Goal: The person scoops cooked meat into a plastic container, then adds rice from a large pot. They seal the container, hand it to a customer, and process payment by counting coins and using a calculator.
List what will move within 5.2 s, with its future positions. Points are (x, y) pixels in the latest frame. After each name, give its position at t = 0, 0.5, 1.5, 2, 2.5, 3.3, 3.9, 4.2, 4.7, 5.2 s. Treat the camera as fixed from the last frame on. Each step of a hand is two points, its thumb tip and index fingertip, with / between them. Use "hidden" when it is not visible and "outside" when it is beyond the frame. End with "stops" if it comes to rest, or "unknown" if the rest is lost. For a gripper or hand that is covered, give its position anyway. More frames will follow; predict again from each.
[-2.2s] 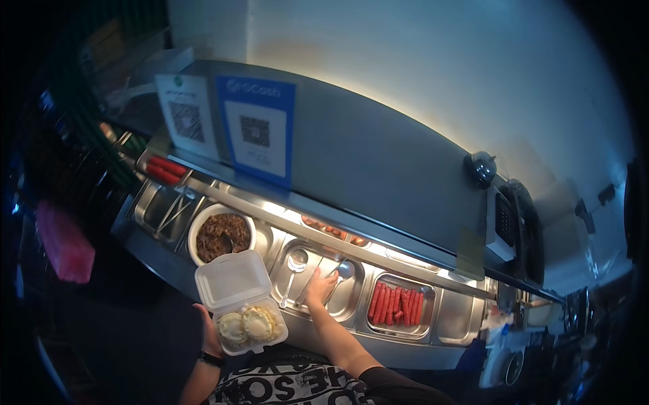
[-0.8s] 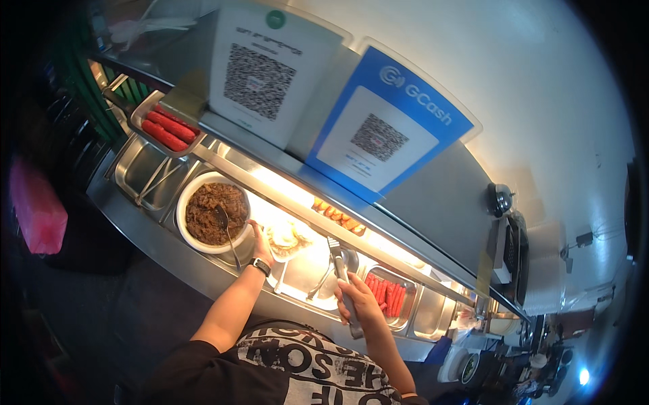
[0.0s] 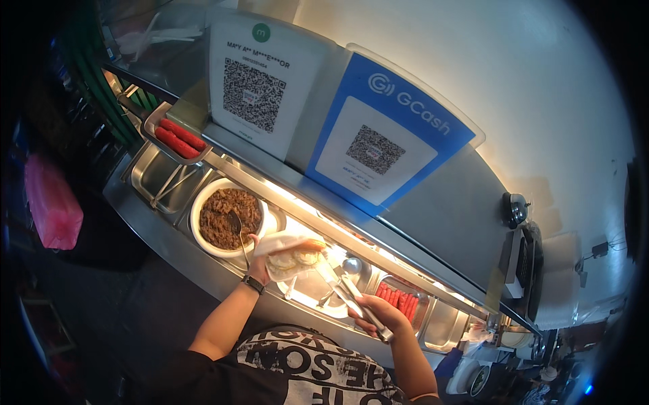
white foam takeout container: (289, 254) (295, 266) (391, 327) (425, 350) (429, 349) (412, 351) (396, 350) (423, 358) stops
translucent white plastic carrier bag: hidden hidden hidden hidden hidden hidden (469, 342) (458, 338) (453, 351) (484, 390)
left hand: (258, 229)/(302, 233) (256, 231)/(284, 246) (373, 315)/(378, 314) (413, 342)/(421, 343) (413, 344)/(420, 346) (406, 340)/(412, 344) (383, 352)/(380, 328) (406, 350)/(411, 332) (459, 381)/(468, 369) (476, 382)/(471, 380)
right hand: (358, 297)/(351, 305) (366, 232)/(373, 234) (414, 327)/(389, 313) (440, 349)/(440, 342) (441, 347)/(449, 337) (415, 347)/(429, 338) (439, 358)/(446, 354) (448, 349)/(451, 347) (440, 375)/(443, 370) (482, 373)/(479, 374)

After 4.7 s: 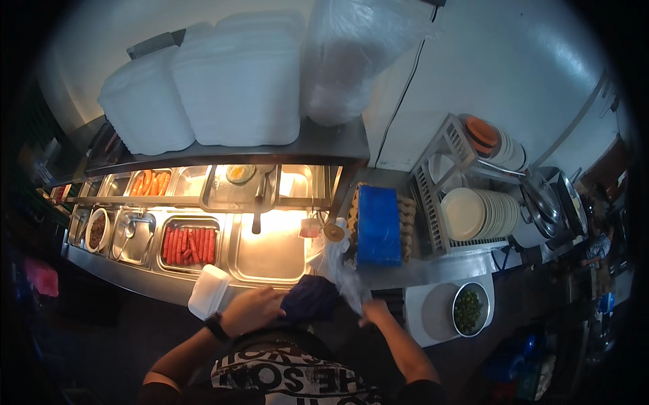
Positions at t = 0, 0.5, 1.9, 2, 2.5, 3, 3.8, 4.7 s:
white foam takeout container: (208, 292) (208, 292) (208, 292) (208, 292) (235, 295) (154, 261) (182, 281) (163, 292)
translucent white plastic carrier bag: (348, 281) (295, 329) (156, 305) (158, 295) (159, 293) (169, 303) (178, 287) (163, 292)
left hand: (283, 319)/(290, 295) (245, 307)/(264, 309) (153, 301)/(164, 286) (134, 298)/(153, 283) (143, 290)/(150, 281) (152, 305)/(163, 277) (171, 289)/(169, 280) (147, 252)/(131, 235)
right hand: (360, 324)/(365, 315) (301, 296)/(300, 299) (179, 296)/(180, 295) (199, 286)/(197, 278) (227, 291)/(253, 295) (148, 264)/(153, 253) (188, 291)/(187, 287) unknown

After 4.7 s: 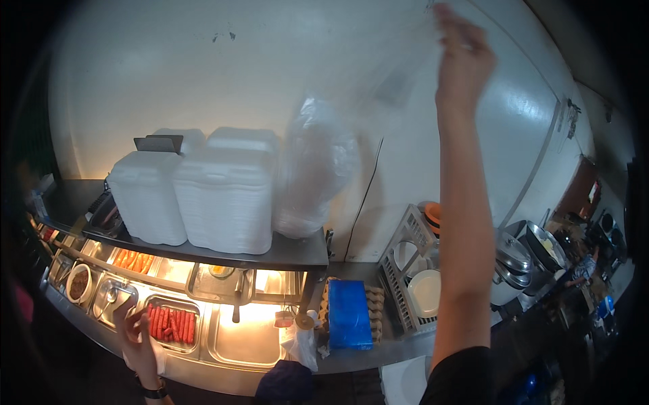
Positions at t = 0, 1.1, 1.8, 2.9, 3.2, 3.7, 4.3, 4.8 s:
small clear plastic bag: (398, 66) (497, 396) (539, 281) (536, 240) (541, 242) (537, 251) (538, 255) (547, 256)
pale yellow measuring cup: hidden hidden hidden (540, 242) (542, 248) (543, 256) (543, 255) (549, 248)
white plastic rice paddle: hidden hidden hidden (549, 269) (552, 248) (542, 261) (546, 258) (560, 236)
left hand: (143, 321)/(129, 303) (498, 382)/(495, 389) (539, 281)/(539, 270) (542, 244)/(537, 244) (545, 248)/(541, 250) (544, 249)/(544, 255) (542, 249)/(543, 253) (546, 242)/(547, 245)
right hand: (440, 14)/(434, 18) (503, 404)/(504, 399) (563, 323)/(563, 319) (549, 270)/(547, 267) (554, 251)/(551, 249) (542, 264)/(540, 259) (547, 259)/(545, 260) (558, 241)/(557, 232)

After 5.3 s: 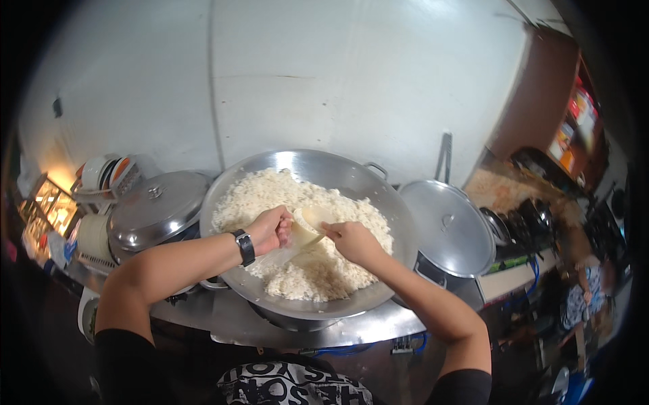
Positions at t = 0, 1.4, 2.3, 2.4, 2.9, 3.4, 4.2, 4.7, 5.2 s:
small clear plastic bag: (281, 252) (230, 198) (240, 204) (258, 207) (320, 224) (257, 188) (94, 404) (53, 341) hidden
pale yellow measuring cup: (305, 229) hidden (323, 234) (346, 212) (341, 177) (335, 236) hidden hidden hidden
white plastic rice paddle: (312, 220) hidden (371, 256) (371, 256) hidden hidden hidden hidden hidden
left hand: (290, 215)/(286, 219) (210, 189)/(229, 182) (215, 191)/(236, 171) (242, 201)/(259, 177) (316, 190)/(319, 173) (246, 151)/(251, 115) (104, 401)/(92, 386) unknown
right hand: (328, 234)/(323, 226) (289, 249)/(287, 244) (339, 231)/(347, 239) (370, 197)/(363, 216) (345, 204)/(346, 199) (326, 213)/(328, 151) unknown

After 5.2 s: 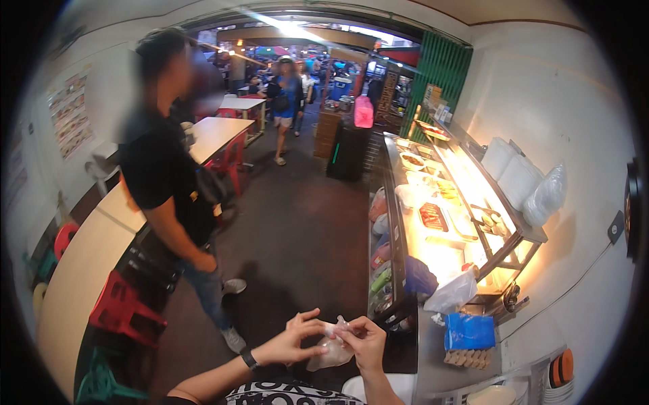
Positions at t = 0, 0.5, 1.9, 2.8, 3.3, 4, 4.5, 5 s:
white foam takeout container: hidden (408, 197) (408, 197) (408, 197) (408, 197) (408, 197) (401, 174) (318, 186)
translucent white plastic carrier bag: (409, 195) (409, 195) (411, 194) (413, 216) (413, 205) (416, 184) (406, 161) (323, 171)
small clear plastic bag: (334, 347) (388, 240) (417, 207) hidden hidden hidden hidden hidden
left hand: (326, 355)/(333, 337) (378, 246)/(383, 247) (415, 189)/(414, 195) (409, 130)/(411, 130) (412, 194)/(416, 194) (413, 169)/(419, 168) (406, 162)/(410, 160) (330, 168)/(331, 166)
right hand: (339, 331)/(345, 331) (389, 242)/(394, 238) (422, 205)/(424, 210) (430, 218)/(431, 222) (410, 216)/(412, 223) (410, 199)/(417, 205) (400, 158)/(409, 155) (323, 166)/(323, 177)

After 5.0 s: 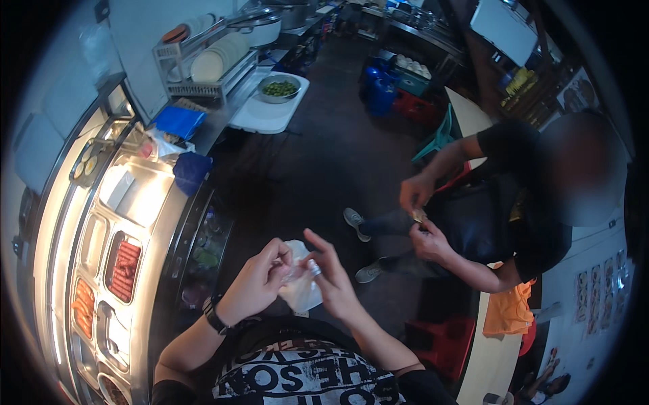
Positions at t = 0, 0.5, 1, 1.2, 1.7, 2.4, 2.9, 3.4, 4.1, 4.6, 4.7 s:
white foam takeout container: (299, 283) (385, 281) (379, 271) (392, 266) hidden hidden hidden hidden hidden hidden hidden
translucent white plastic carrier bag: (299, 278) (390, 277) (384, 271) (392, 270) hidden hidden (362, 254) (362, 254) hidden hidden hidden
yellow banknote: (419, 217) (419, 217) (392, 216) (360, 245) (170, 332) (75, 337) hidden hidden hidden hidden hidden
black calculator: (23, 237) (23, 237) (23, 237) (23, 237) (23, 237) (33, 271) (65, 268) (115, 220) (108, 202) (106, 216) (108, 216)
left hand: (288, 266)/(287, 263) (394, 227)/(383, 218) (387, 223)/(385, 214) (355, 243)/(353, 240) (187, 329)/(182, 321) (100, 335)/(106, 322) (48, 259)/(42, 243) unknown
right hand: (303, 270)/(304, 235) (400, 250)/(401, 217) (405, 256)/(409, 217) (418, 258)/(413, 231) (271, 213)/(257, 198) (39, 273)/(30, 279) (84, 270)/(65, 247) (109, 227)/(110, 215) (106, 206)/(107, 192) (105, 219)/(105, 208) (106, 220)/(106, 208)

